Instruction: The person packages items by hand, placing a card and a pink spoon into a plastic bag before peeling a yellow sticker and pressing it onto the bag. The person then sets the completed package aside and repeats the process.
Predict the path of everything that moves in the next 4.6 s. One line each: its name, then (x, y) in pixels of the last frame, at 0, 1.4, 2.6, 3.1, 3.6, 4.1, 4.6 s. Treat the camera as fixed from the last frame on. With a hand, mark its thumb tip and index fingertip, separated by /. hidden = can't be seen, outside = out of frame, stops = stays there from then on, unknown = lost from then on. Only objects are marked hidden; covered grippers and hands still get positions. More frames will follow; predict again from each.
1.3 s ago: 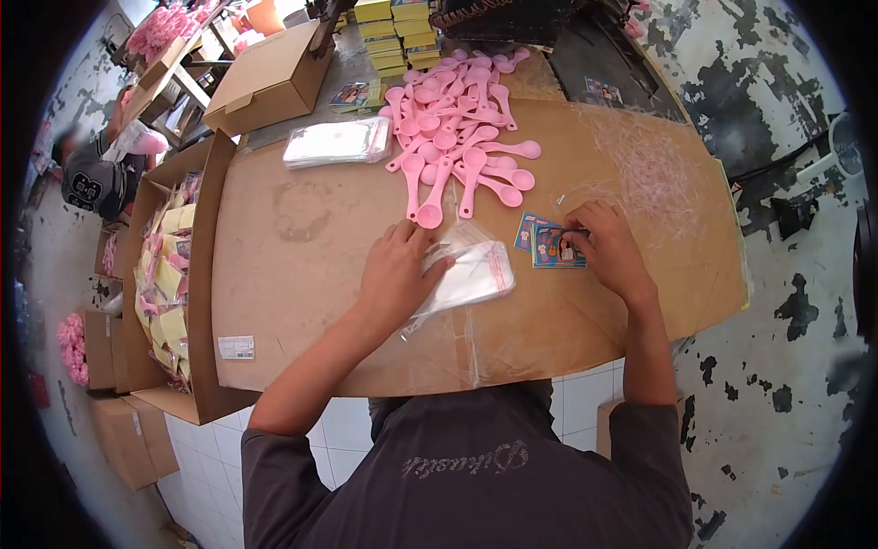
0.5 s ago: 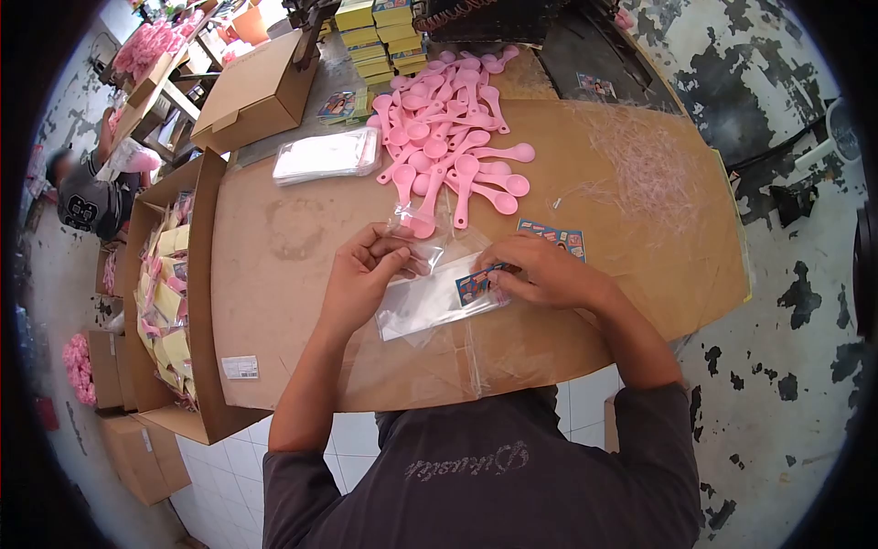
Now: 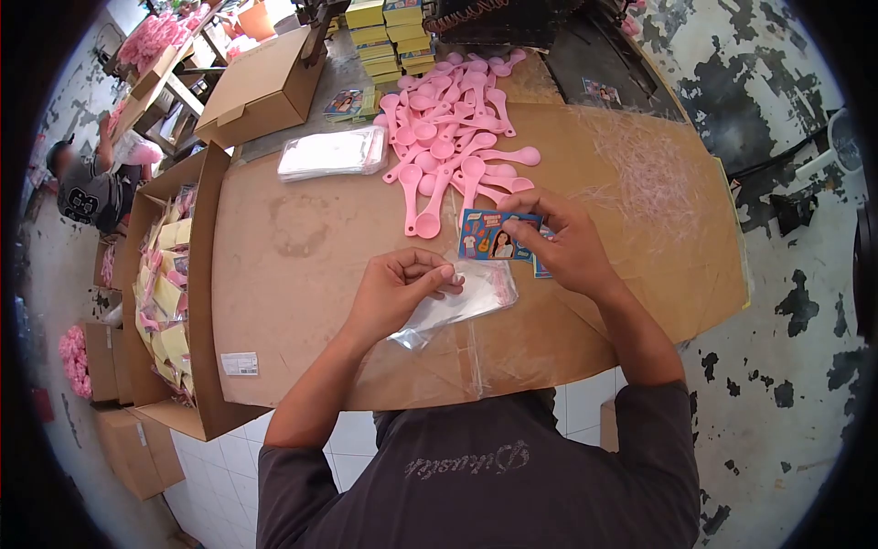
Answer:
blue picture card with yellow back: (497, 235) (437, 289) (445, 294) (447, 295) (445, 320) (458, 318) (472, 316)
clear plastic bag: (432, 305) (431, 298) (439, 301) (441, 304) (439, 320) (475, 285) (472, 306)
pink plastic spoon: (471, 187) (471, 187) (490, 224) (454, 249) (437, 320) (488, 285) hidden
left hand: (447, 267)/(452, 270) (440, 263)/(445, 257) (448, 269)/(451, 257) (446, 264)/(454, 248) (447, 274)/(459, 251) (474, 300)/(483, 243) (467, 266)/(468, 249)
right hand: (508, 229)/(502, 212) (491, 205)/(493, 194) (484, 200)/(482, 193) (469, 238)/(459, 193) (476, 294)/(459, 288) (496, 263)/(484, 249) (490, 255)/(489, 247)

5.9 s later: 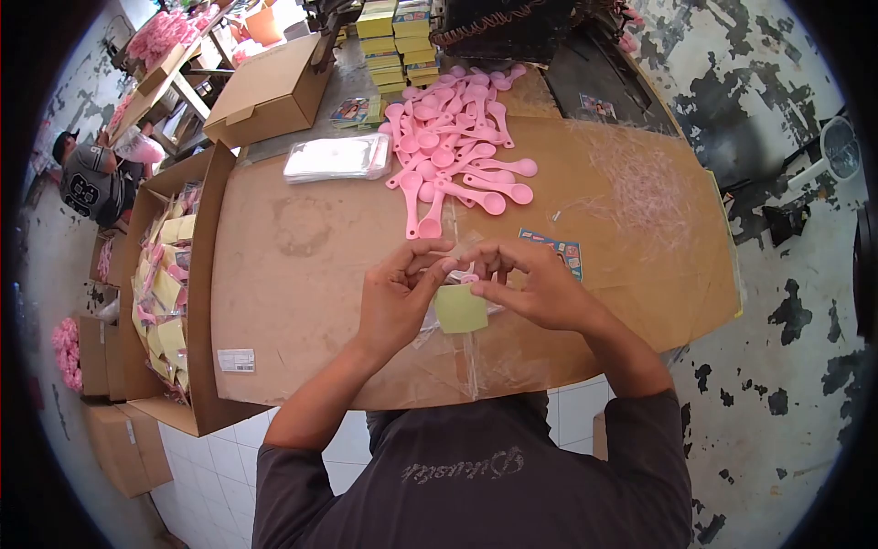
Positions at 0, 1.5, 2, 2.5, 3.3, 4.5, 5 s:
blue picture card with yellow back: (461, 307) (469, 297) (466, 294) (351, 308) hidden hidden hidden
clear plastic bag: (461, 301) (469, 291) (466, 289) (347, 304) hidden hidden hidden
blue picture card with yellow back: (562, 259) (562, 259) (562, 259) (562, 259) (560, 264) (482, 238) (487, 233)
left hand: (448, 265)/(447, 245) (443, 272)/(447, 262) (441, 267)/(442, 251) (322, 304)/(330, 294) (455, 269)/(445, 259) (460, 276)/(463, 255) (458, 269)/(457, 245)
right hand: (476, 292)/(469, 265) (499, 268)/(481, 261) (486, 278)/(475, 239) (536, 269)/(528, 241) (566, 251)/(570, 240) (504, 230)/(494, 217) (510, 224)/(500, 209)

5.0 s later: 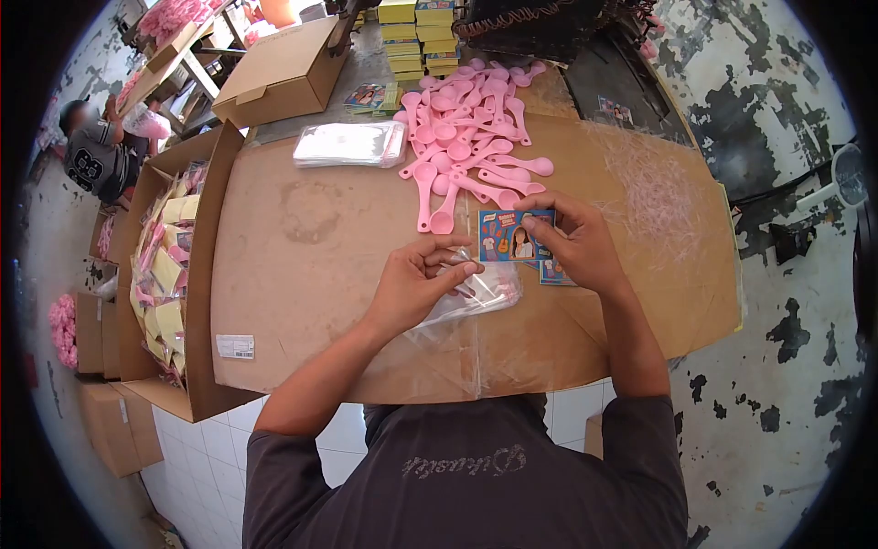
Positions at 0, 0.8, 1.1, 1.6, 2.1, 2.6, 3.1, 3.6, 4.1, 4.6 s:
blue picture card with yellow back: (516, 236) (511, 241) (510, 243) (513, 239) (502, 247) (468, 267) (439, 283) (434, 282) (436, 292) (437, 300)
pink plastic spoon: (488, 192) (488, 192) (488, 192) (488, 192) (488, 192) (488, 192) (488, 192) (491, 213) (485, 218) (481, 229)
left hand: (471, 267)/(471, 241) (468, 268)/(467, 236) (467, 268)/(464, 235) (467, 268)/(464, 235) (467, 268)/(464, 233) (468, 271)/(462, 231) (460, 263)/(458, 232) (456, 259)/(452, 229) (458, 261)/(459, 233) (461, 263)/(464, 240)
right hand: (528, 224)/(518, 208) (526, 235)/(516, 217) (525, 236)/(517, 219) (530, 230)/(522, 211) (521, 241)/(513, 225) (506, 258)/(501, 244) (486, 239)/(478, 233) (492, 207)/(489, 159) (496, 204)/(504, 164) (488, 216)/(491, 178)

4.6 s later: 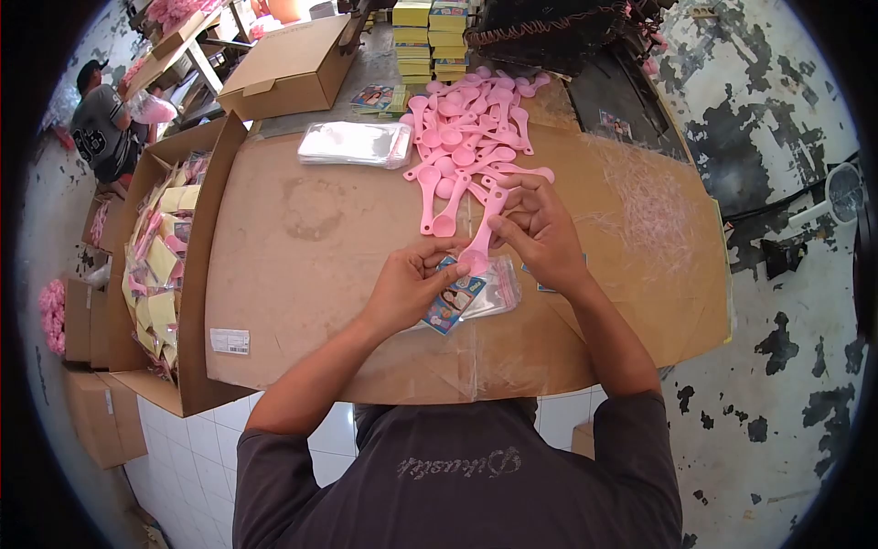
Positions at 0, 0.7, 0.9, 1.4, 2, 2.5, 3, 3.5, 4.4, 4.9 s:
blue picture card with yellow back: (451, 298) (447, 300) (443, 311) (484, 318) (489, 375) (465, 352) (458, 312) (458, 313) (471, 296) (470, 292)
clear plastic bag: (449, 299) (444, 303) (440, 311) (483, 306) (491, 364) (468, 342) (459, 305) (459, 309) (471, 297) (469, 294)
pink plastic spoon: (484, 233) (464, 274) (437, 320) (483, 327) hidden hidden (453, 348) (461, 350) (471, 328) (467, 326)
left hand: (465, 266)/(468, 244) (459, 254)/(457, 248) (453, 253)/(452, 251) (464, 259)/(479, 237) (489, 333)/(504, 303) (481, 311)/(481, 282) (456, 270)/(463, 246) (454, 269)/(451, 233) (455, 266)/(463, 256) (452, 261)/(460, 252)
right hand: (494, 221)/(499, 184) (487, 255)/(487, 234) (481, 283)/(473, 271) (506, 284)/(497, 278) (525, 323)/(518, 306) (489, 306)/(493, 298) (649, 267)/(644, 265) (480, 302)/(478, 274) (488, 265)/(482, 257) (492, 264)/(486, 254)

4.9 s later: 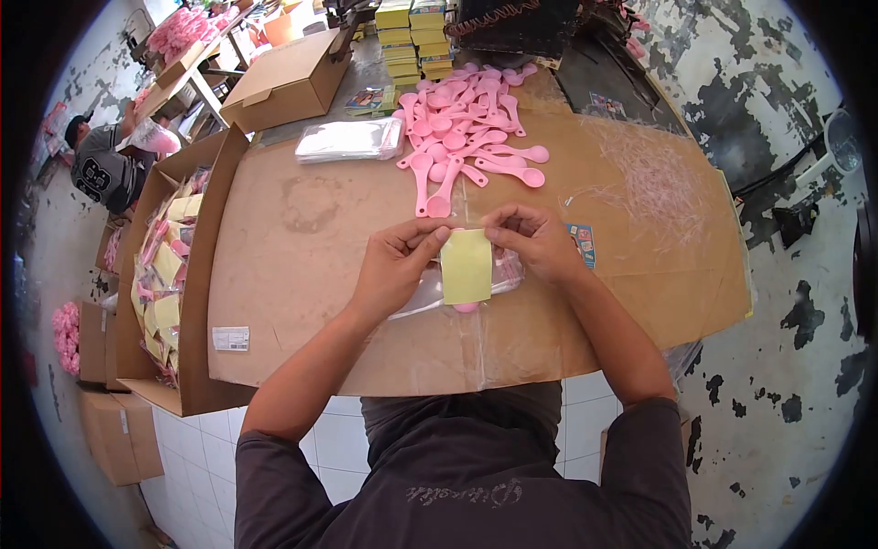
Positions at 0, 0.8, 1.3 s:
blue picture card with yellow back: (466, 266) (472, 266) (350, 257)
clear plastic bag: (466, 268) (472, 267) (350, 259)
pink plastic spoon: (465, 299) (474, 298) (383, 279)
left hand: (444, 232)/(453, 225) (448, 243)/(455, 223) (316, 261)/(319, 245)
right hand: (488, 234)/(481, 226) (489, 237)/(480, 215) (549, 238)/(544, 212)

